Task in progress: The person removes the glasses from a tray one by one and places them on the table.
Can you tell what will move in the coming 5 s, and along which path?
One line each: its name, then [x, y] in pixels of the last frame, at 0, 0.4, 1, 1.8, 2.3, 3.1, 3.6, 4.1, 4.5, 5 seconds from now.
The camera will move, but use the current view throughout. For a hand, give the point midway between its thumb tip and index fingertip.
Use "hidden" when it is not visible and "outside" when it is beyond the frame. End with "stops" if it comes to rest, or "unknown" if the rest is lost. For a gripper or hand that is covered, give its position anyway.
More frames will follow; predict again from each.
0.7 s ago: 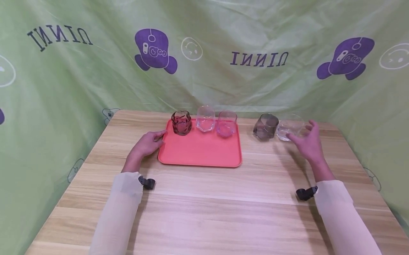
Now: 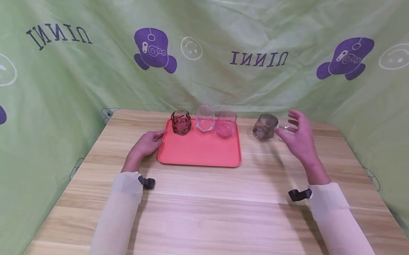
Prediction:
pink tinted glass: [226, 124] [226, 124] [226, 124] [226, 124] [225, 124] [226, 124] [226, 124] [231, 129] [243, 134] [263, 141]
right hand: [284, 120] [264, 120] [236, 119] [230, 118] [229, 119] [228, 120] [229, 121] [233, 125] [246, 131] [267, 139]

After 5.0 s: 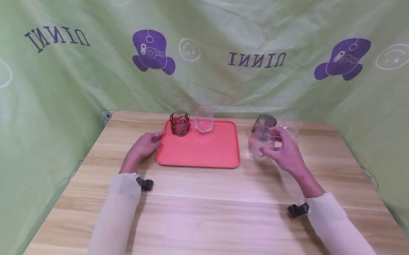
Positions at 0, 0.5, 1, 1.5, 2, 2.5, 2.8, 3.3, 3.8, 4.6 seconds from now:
pink tinted glass: [261, 142] [286, 146] [301, 147] [313, 143] [313, 135] stops
right hand: [266, 140] [293, 144] [310, 145] [321, 139] [322, 129] [320, 128] [321, 128] [321, 128] [325, 126] [293, 116]

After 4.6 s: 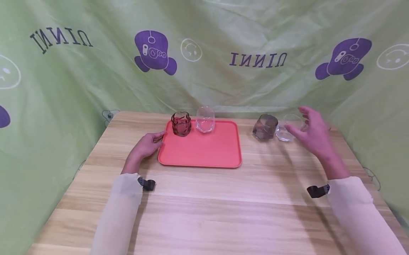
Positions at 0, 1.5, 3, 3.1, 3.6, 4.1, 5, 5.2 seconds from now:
clear faceted glass: [205, 120] [205, 120] [205, 119] [205, 119] [206, 120] [214, 124] [246, 132] [254, 135]
right hand: [294, 116] [223, 117] [205, 117] [205, 117] [207, 118] [213, 123] [248, 133] [256, 134]

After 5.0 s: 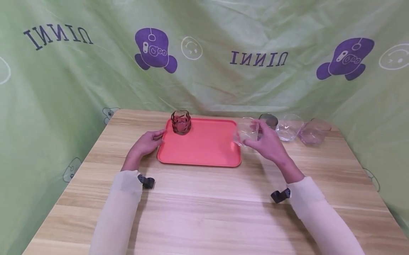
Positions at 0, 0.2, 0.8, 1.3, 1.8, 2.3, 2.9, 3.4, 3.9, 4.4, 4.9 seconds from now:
clear faceted glass: [246, 132] [254, 135] [262, 141] [263, 143] stops
right hand: [248, 132] [256, 134] [265, 141] [266, 142] [266, 143] [266, 144] [266, 143] [268, 142] [270, 140] [260, 136] [232, 133]

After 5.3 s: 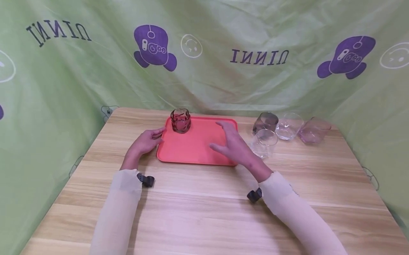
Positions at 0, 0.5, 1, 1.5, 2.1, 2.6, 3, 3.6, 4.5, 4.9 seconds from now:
dark brown textured glass: [180, 121] [180, 121] [180, 121] [180, 121] [180, 120] [180, 120] [180, 121] [182, 122] [195, 130] [206, 136]
right hand: [213, 133] [197, 128] [186, 121] [180, 120] [179, 118] [179, 117] [179, 117] [181, 118] [192, 129] [204, 135]

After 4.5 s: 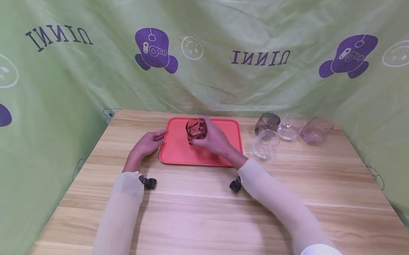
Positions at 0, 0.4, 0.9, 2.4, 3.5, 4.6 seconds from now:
dark brown textured glass: [196, 131] [208, 137] [224, 148] [285, 163] [298, 153] [293, 147]
right hand: [194, 130] [206, 136] [223, 148] [285, 162] [303, 150] [297, 145]

